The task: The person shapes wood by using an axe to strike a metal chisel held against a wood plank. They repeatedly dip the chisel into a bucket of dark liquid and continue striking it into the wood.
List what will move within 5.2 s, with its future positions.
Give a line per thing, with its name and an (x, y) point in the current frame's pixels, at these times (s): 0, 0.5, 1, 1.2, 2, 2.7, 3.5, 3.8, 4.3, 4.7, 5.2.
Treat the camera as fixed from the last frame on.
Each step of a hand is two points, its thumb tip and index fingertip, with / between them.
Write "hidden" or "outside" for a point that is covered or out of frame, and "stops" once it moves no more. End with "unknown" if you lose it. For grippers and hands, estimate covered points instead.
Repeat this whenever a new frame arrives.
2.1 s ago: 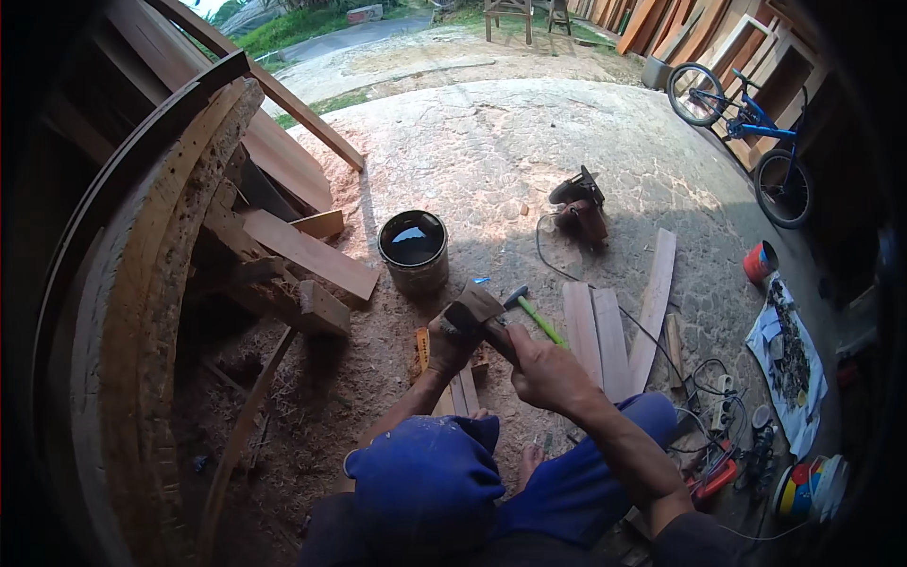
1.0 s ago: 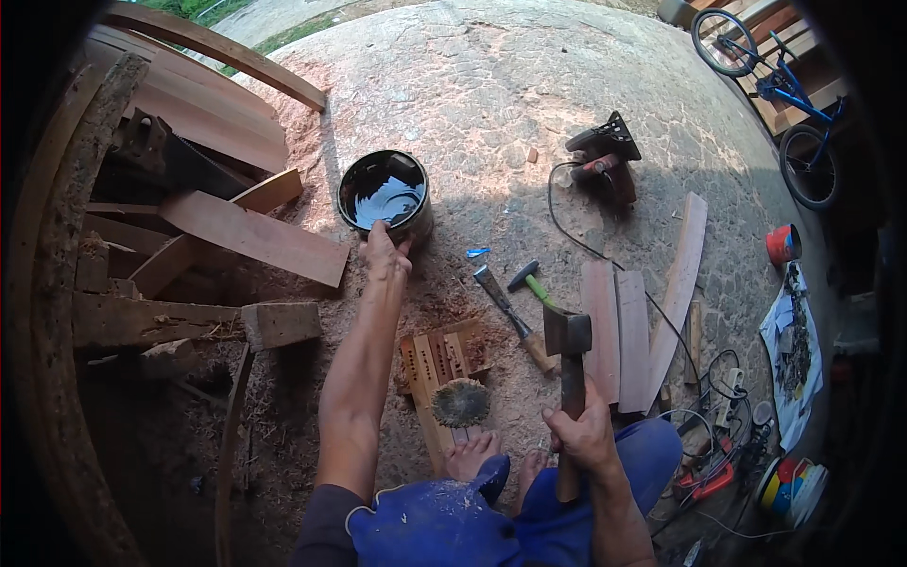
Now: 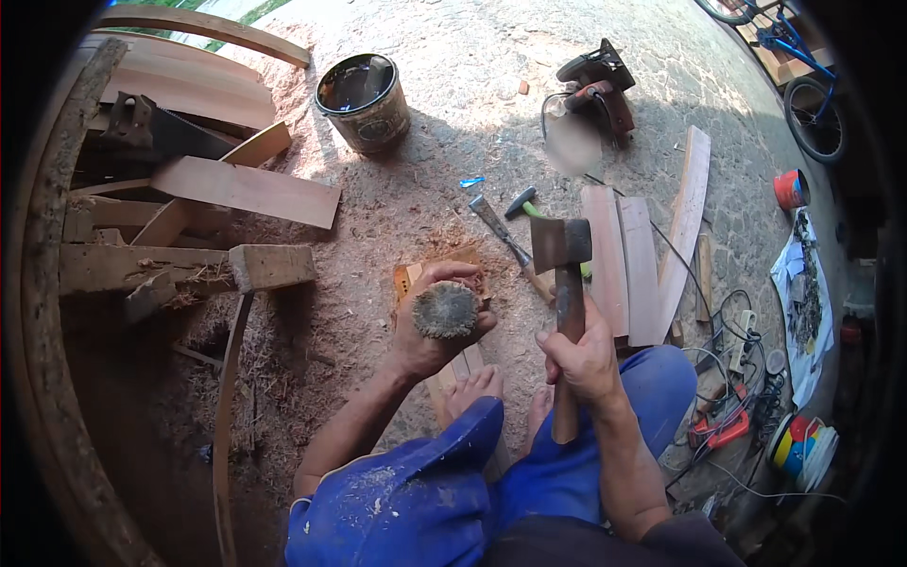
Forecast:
wooden-handled axe: (568, 295) (590, 320) (575, 314) (577, 315) (581, 314) (539, 298) (461, 277) (457, 262) (445, 241) (469, 276) (470, 272)
chisel with frayed wooden handle: (446, 313) (429, 336) (407, 272) (410, 269) (445, 256) (424, 263) (428, 267) (430, 269) (407, 244) hidden hidden
left hand: (477, 316)/(467, 271) (487, 297)/(465, 281) (458, 232)/(438, 231) (459, 234)/(439, 233) (478, 228)/(461, 229) (457, 231)/(445, 231) (446, 235)/(444, 225) (461, 227)/(447, 210) (453, 214)/(443, 207) (466, 225)/(449, 211) (476, 241)/(449, 218)
right hand: (545, 336)/(552, 307) (565, 357)/(578, 310) (547, 361)/(557, 309) (549, 362)/(559, 308) (552, 359)/(563, 308) (539, 351)/(552, 282) (515, 321)/(497, 264) (526, 327)/(500, 239) (525, 301)/(497, 210) (525, 309)/(504, 256) (530, 305)/(503, 254)

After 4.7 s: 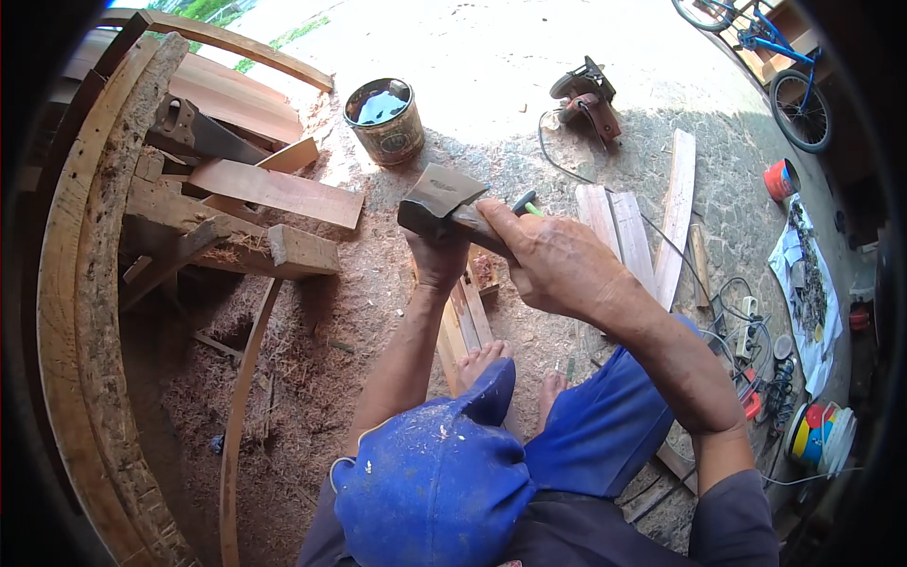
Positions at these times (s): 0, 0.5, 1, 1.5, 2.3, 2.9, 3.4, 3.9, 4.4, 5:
wooden-handled axe: (471, 223) (472, 221) (455, 222) (435, 153) (476, 158) (551, 227) (523, 345) (547, 222) (553, 225) (553, 227)
chisel with frayed wooden handle: hidden hidden hidden (436, 213) (432, 228) (430, 200) (292, 203) (414, 244) (424, 219) (438, 210)
left hand: (469, 196)/(454, 186) (477, 211)/(455, 193) (462, 214)/(450, 206) (463, 203)/(455, 201) (461, 204)/(453, 203) (444, 158)/(440, 164) (317, 185)/(294, 120) (450, 229)/(441, 211) (456, 204)/(446, 187) (466, 200)/(456, 187)
right hand: (518, 248)/(498, 207) (522, 247)/(496, 205) (507, 233)/(477, 183) (509, 216)/(488, 172) (535, 211)/(508, 160) (545, 258)/(545, 216) (554, 340)/(540, 333) (541, 243)/(541, 212) stops

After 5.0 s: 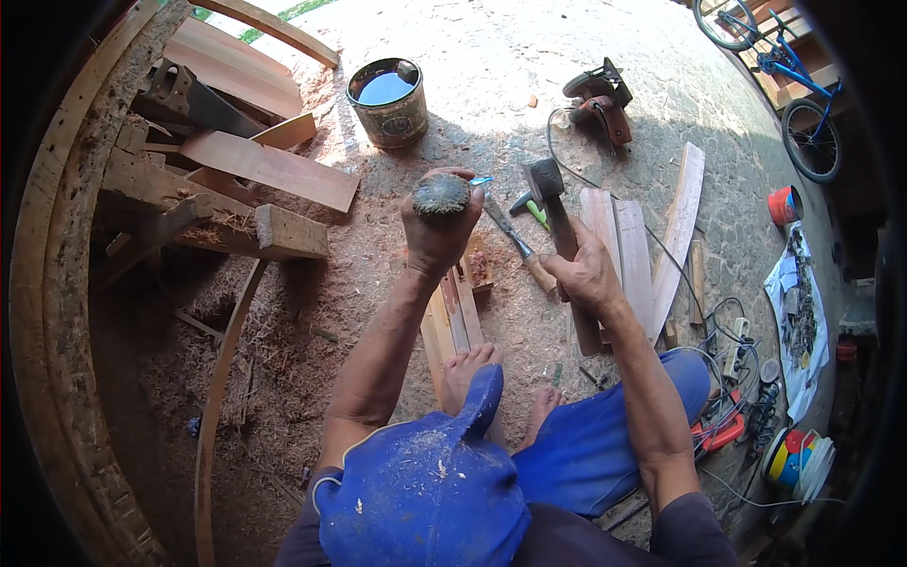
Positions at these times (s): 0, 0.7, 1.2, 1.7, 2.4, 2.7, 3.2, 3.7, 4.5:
wooden-handled axe: (561, 231) (564, 232) (563, 234) (563, 233) (554, 230) (505, 204) (466, 223) (472, 170) (468, 212)
right hand: (549, 255)/(551, 221) (550, 257)/(552, 229) (550, 257)/(551, 229) (548, 258)/(552, 223) (534, 269)/(544, 213) (526, 269)/(532, 186) (518, 269)/(500, 209) (529, 241)/(516, 147) (529, 251)/(506, 184)

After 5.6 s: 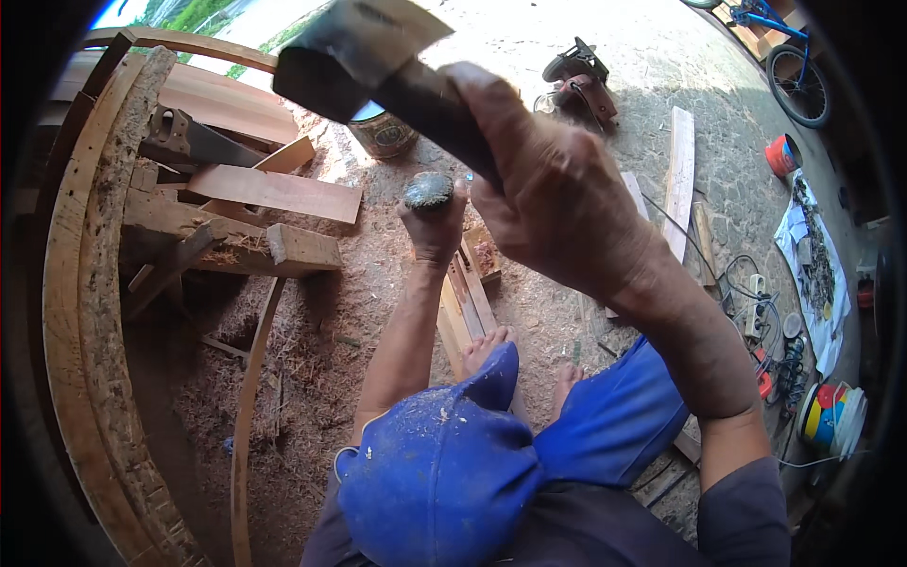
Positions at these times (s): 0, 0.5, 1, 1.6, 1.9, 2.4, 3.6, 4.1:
wooden-handled axe: (404, 88) (515, 38) (486, 3) (525, 199) (550, 253) (513, 333) (554, 207) (561, 196)
chisel with frayed wooden handle: (429, 196) (432, 204) (419, 183) (423, 187) (463, 269) (252, 165) (455, 207) (463, 204)
left hand: (467, 185)/(454, 179) (458, 186)/(454, 191) (443, 162)/(441, 166) (439, 148)/(435, 157) (485, 223)/(468, 228) (231, 120)/(251, 138) (488, 198)/(477, 206) (491, 196)/(477, 204)
right hand: (502, 185)/(468, 121) (488, 137)/(462, 47) (464, 76)/(439, 11) (534, 237)/(529, 187) (574, 282)/(559, 246) (548, 325)/(541, 319) (540, 233)/(546, 210) (533, 255)/(541, 207)

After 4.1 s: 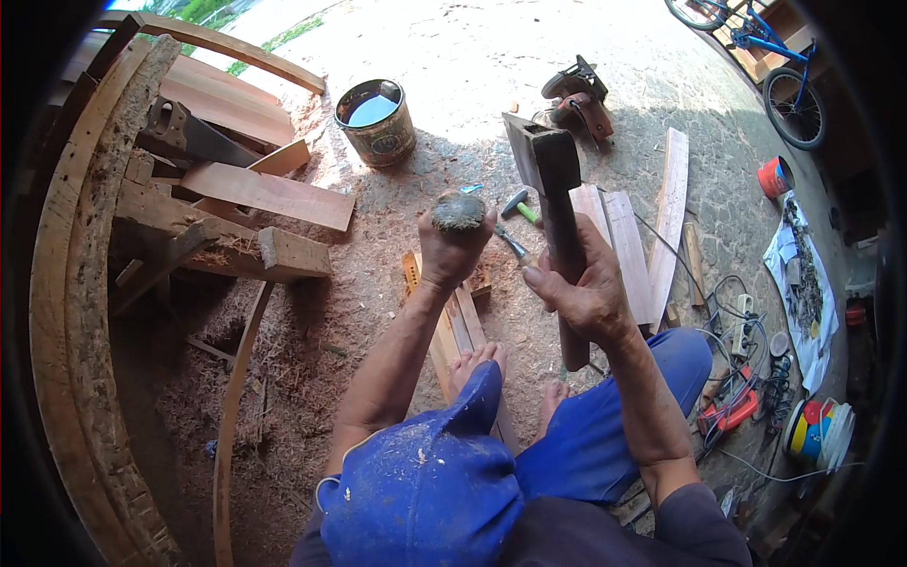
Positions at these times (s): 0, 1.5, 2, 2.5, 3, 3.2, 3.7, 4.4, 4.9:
wooden-handled axe: (558, 215) (482, 246) (476, 287) (573, 306) (584, 299) (583, 297) (580, 299) (486, 251) (476, 257)
chisel with frayed wooden handle: (459, 218) (447, 264) (458, 336) (486, 344) (399, 231) (416, 242) (457, 231) (446, 261) (439, 258)
left hand: (487, 212)/(473, 219) (483, 240)/(471, 231) (499, 327)/(496, 308) (513, 360)/(515, 349) (421, 206)/(407, 197) (447, 224)/(436, 227) (477, 222)/(464, 226) (485, 247)/(471, 229) (480, 249)/(471, 248)
right hand: (529, 273)/(538, 226) (519, 258)/(513, 212) (471, 339)/(466, 302) (544, 344)/(555, 315) (556, 332)/(567, 304) (556, 332)/(565, 305) (551, 329)/(561, 301) (522, 298)/(508, 234) (534, 293)/(521, 247)

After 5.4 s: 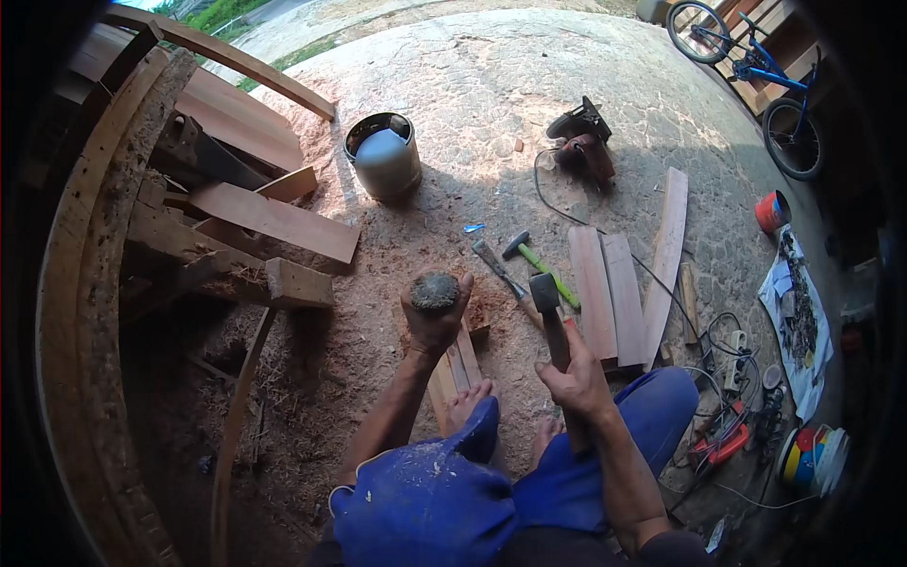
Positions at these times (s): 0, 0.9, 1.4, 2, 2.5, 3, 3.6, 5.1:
wooden-handled axe: (558, 343) (553, 341) (553, 342) (551, 341) (546, 310) (507, 265) (473, 266) (461, 274)
chisel with frayed wooden handle: (435, 298) (427, 241) (434, 248) (437, 251) (412, 263) (437, 258) (431, 273) hidden
left hand: (487, 288)/(473, 294) (463, 231)/(446, 235) (468, 238)/(453, 243) (466, 242)/(454, 250) (454, 249)/(442, 255) (465, 251)/(455, 240) (468, 246)/(457, 230) (458, 243)/(451, 231)
right hand: (541, 365)/(553, 327) (534, 365)/(545, 336) (535, 364)/(545, 324) (533, 364)/(544, 326) (541, 349)/(550, 295) (527, 315)/(524, 253) (519, 304)/(500, 249) (520, 307)/(494, 253)

